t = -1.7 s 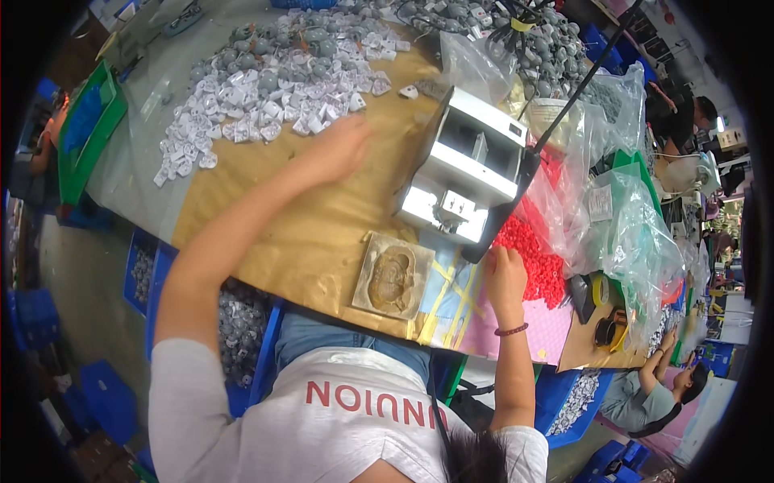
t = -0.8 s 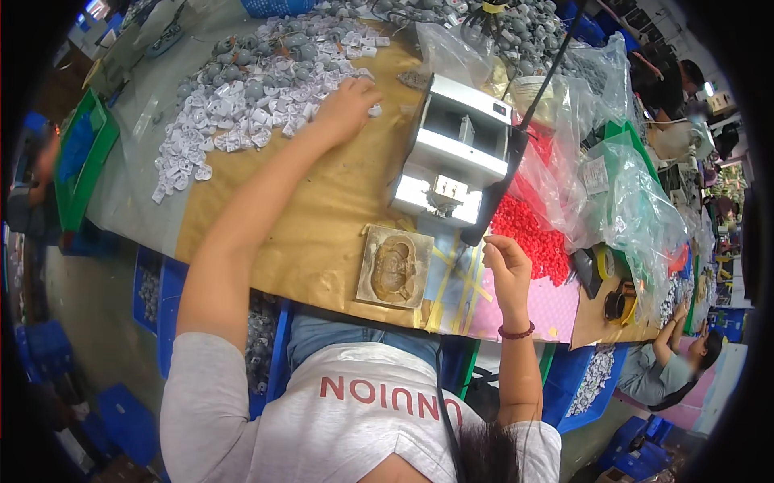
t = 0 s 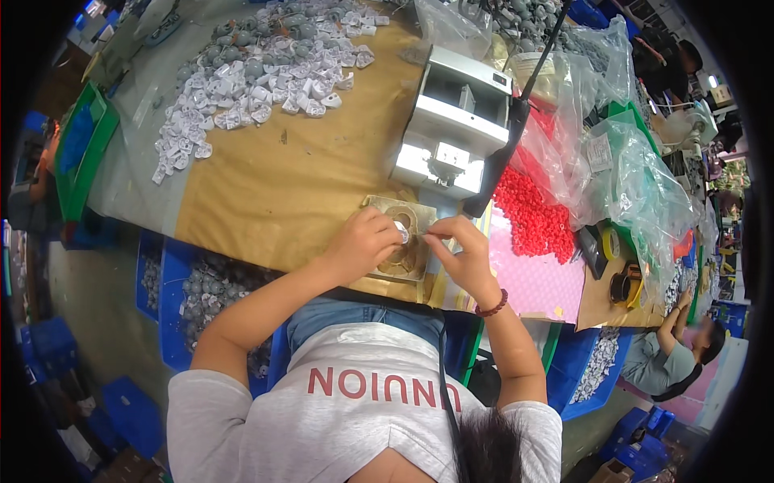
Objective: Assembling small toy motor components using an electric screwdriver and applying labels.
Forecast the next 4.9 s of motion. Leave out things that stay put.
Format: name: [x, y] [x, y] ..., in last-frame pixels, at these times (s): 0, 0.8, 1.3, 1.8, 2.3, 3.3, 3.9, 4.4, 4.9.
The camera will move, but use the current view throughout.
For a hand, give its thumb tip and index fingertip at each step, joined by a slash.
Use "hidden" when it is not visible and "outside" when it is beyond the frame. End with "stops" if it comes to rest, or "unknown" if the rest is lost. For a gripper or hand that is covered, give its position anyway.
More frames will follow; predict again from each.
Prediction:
large gray ball with cord: hidden hidden [357, 183] [364, 234] [372, 283] [379, 251] hidden hidden hidden
small gray ball with cord: hidden hidden [346, 133] hidden hidden hidden [448, 244] [450, 217] [407, 221]
left hand: [395, 249]/[395, 240] [290, 46]/[298, 39] [335, 173]/[345, 160] [362, 260]/[366, 210] [376, 281]/[378, 274] [380, 261]/[384, 233] [380, 257]/[398, 237] [384, 256]/[395, 238] [384, 252]/[391, 239]
right hand: [427, 238]/[430, 232] [419, 247]/[418, 230] [383, 168]/[371, 159] [353, 255]/[343, 235] [407, 270]/[400, 254] [405, 261]/[401, 246] [443, 251]/[446, 232] [447, 217]/[448, 204] [401, 231]/[416, 220]

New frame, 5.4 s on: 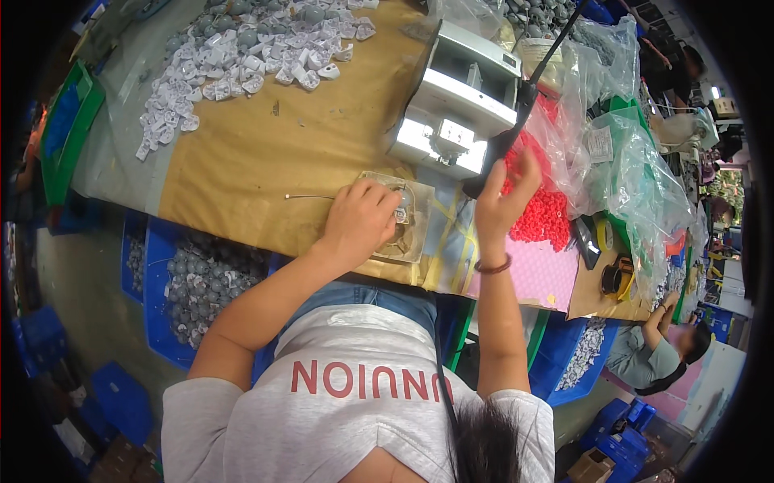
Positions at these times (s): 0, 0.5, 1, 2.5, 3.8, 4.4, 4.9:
black electric screwdriver: [504, 139] [582, 157] [494, 99] [539, 157] [506, 143] stops
small gray ball with cord: [400, 198] [400, 198] [402, 199] [401, 201] [351, 222] hidden hidden
left hand: [389, 220]/[398, 197] [391, 221]/[398, 199] [391, 220]/[397, 198] [393, 215]/[397, 192] [336, 242]/[341, 217] [308, 97]/[309, 84] [377, 235]/[389, 218]
right hand: [483, 166]/[511, 148] [522, 130]/[577, 110] [451, 108]/[480, 80] [509, 149]/[522, 145] [432, 190]/[422, 188] [492, 190]/[495, 186] [482, 201]/[485, 189]

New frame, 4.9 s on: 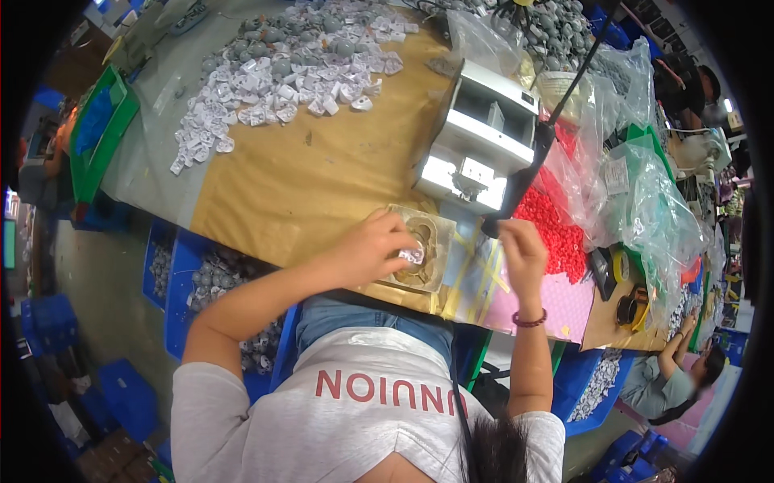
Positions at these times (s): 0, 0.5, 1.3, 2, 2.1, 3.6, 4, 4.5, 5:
large gray ball with cord: hidden hidden [318, 157] [350, 163] [348, 169] [398, 258] [394, 237] [400, 242] [402, 243]
small gray ball with cord: hidden hidden [299, 136] [373, 140] [376, 132] hidden hidden [474, 251] [426, 235]
large gray ball with cord: hidden hidden [367, 192] [338, 214] stops
small red plastic piece: [499, 223] [472, 230] [414, 244] [414, 244] [414, 244] hidden hidden hidden hidden
left hand: [401, 264]/[412, 249] [363, 111]/[375, 90] [367, 196]/[388, 179] [346, 185]/[368, 181] [345, 184]/[367, 180] [405, 268]/[408, 235] [397, 259]/[416, 243] [394, 259]/[415, 245] [397, 260]/[409, 248]
right hand: [501, 235]/[504, 223] [421, 257]/[421, 249] [423, 224]/[420, 215] [428, 223]/[426, 212] [428, 224]/[428, 209] [429, 264]/[420, 249] [451, 263]/[445, 241] [463, 256]/[469, 239] [422, 245]/[434, 234]

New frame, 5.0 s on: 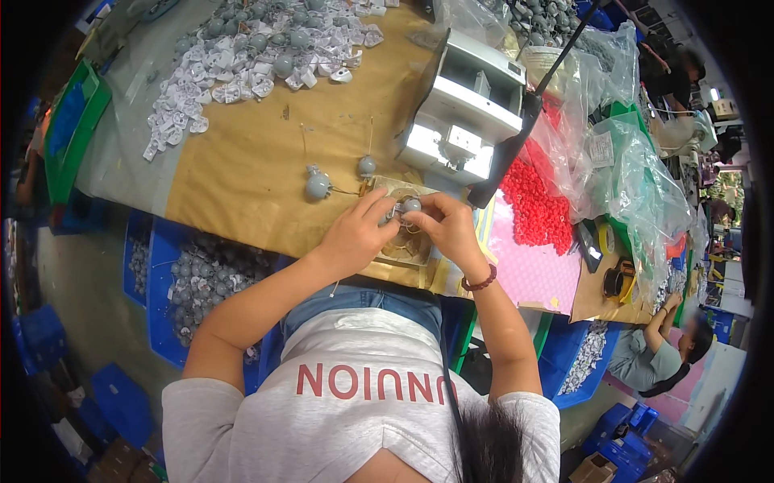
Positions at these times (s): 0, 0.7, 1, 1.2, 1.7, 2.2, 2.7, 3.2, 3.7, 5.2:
black electric screwdriver: [508, 150] [510, 149] [582, 158] [546, 104] [496, 146] [492, 172] [490, 202] [538, 163] [509, 151] [509, 151]
left hand: [382, 234]/[394, 221] [400, 222]/[407, 201] [398, 224]/[406, 201] [400, 223]/[407, 201] [400, 222]/[405, 201] [400, 222]/[407, 200] [399, 223]/[406, 202] [401, 220]/[405, 197] [399, 226]/[404, 205] [333, 176]/[331, 152]
right hand: [407, 218]/[418, 206] [494, 155]/[510, 144] [520, 132]/[574, 112] [497, 91]/[515, 84] [429, 162]/[450, 142] [422, 182]/[457, 134] [411, 200]/[451, 158] [496, 159]/[508, 151] [421, 196]/[422, 186] [519, 200]/[521, 196]

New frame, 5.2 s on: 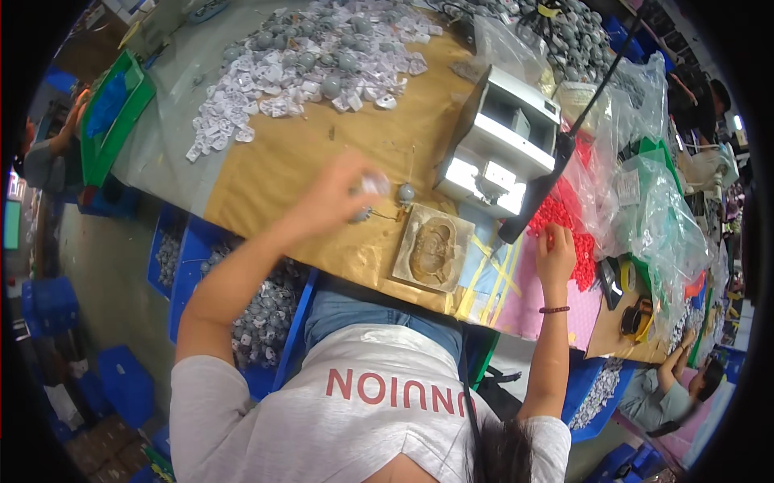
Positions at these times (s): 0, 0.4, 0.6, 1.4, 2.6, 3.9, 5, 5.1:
black electric screwdriver: [541, 187] [541, 187] [541, 187] [541, 187] [541, 187] [541, 187] [558, 129] [545, 129]
white plastic housing: [374, 185] [435, 244] [433, 242] [433, 242] [437, 242] stops
large gray ball with cord: [362, 213] [362, 213] [364, 219] [375, 246] hidden hidden hidden hidden
small gray ball with cord: [405, 193] [405, 193] [405, 193] hidden [467, 257] [443, 230] stops
small red plastic piece: hidden [500, 230] [441, 242] [433, 244] hidden hidden hidden hidden
left hand: [372, 200]/[372, 177] [429, 255]/[442, 228] [384, 230]/[397, 200] [396, 260]/[396, 238] [420, 267]/[434, 244] [423, 256]/[429, 243] [432, 248]/[439, 230] [431, 247]/[438, 229]
right hand: [546, 233]/[548, 230] [500, 241]/[500, 233] [444, 249]/[448, 243] [439, 260]/[434, 244] [456, 263]/[457, 247] [433, 240]/[456, 221] [519, 122]/[534, 115] [506, 128]/[520, 119]

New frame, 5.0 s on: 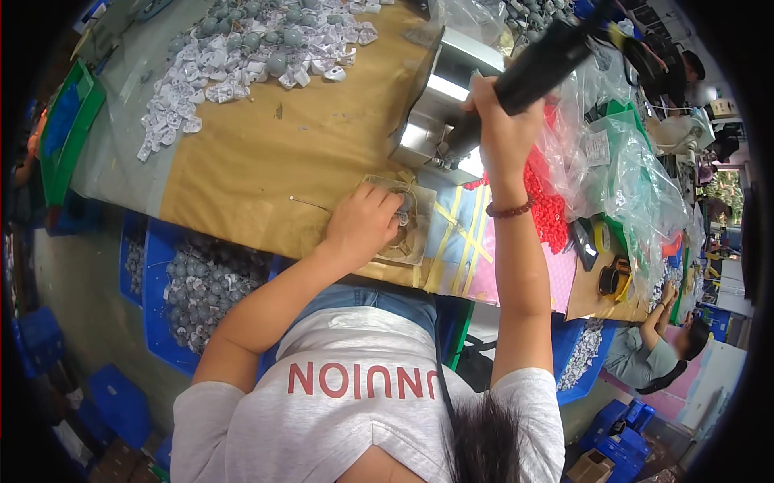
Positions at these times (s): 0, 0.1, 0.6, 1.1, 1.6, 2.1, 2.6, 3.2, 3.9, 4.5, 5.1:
black electric screwdriver: [520, 87] [505, 88] [484, 156] [479, 195] [524, 163] [503, 139] stops
right hand: [476, 81]/[492, 74] [462, 89]/[478, 79] [415, 168]/[432, 162] [410, 196]/[441, 158] [481, 155]/[500, 143] [418, 193]/[418, 185] [407, 172]/[407, 170] [408, 223]/[409, 219] stops

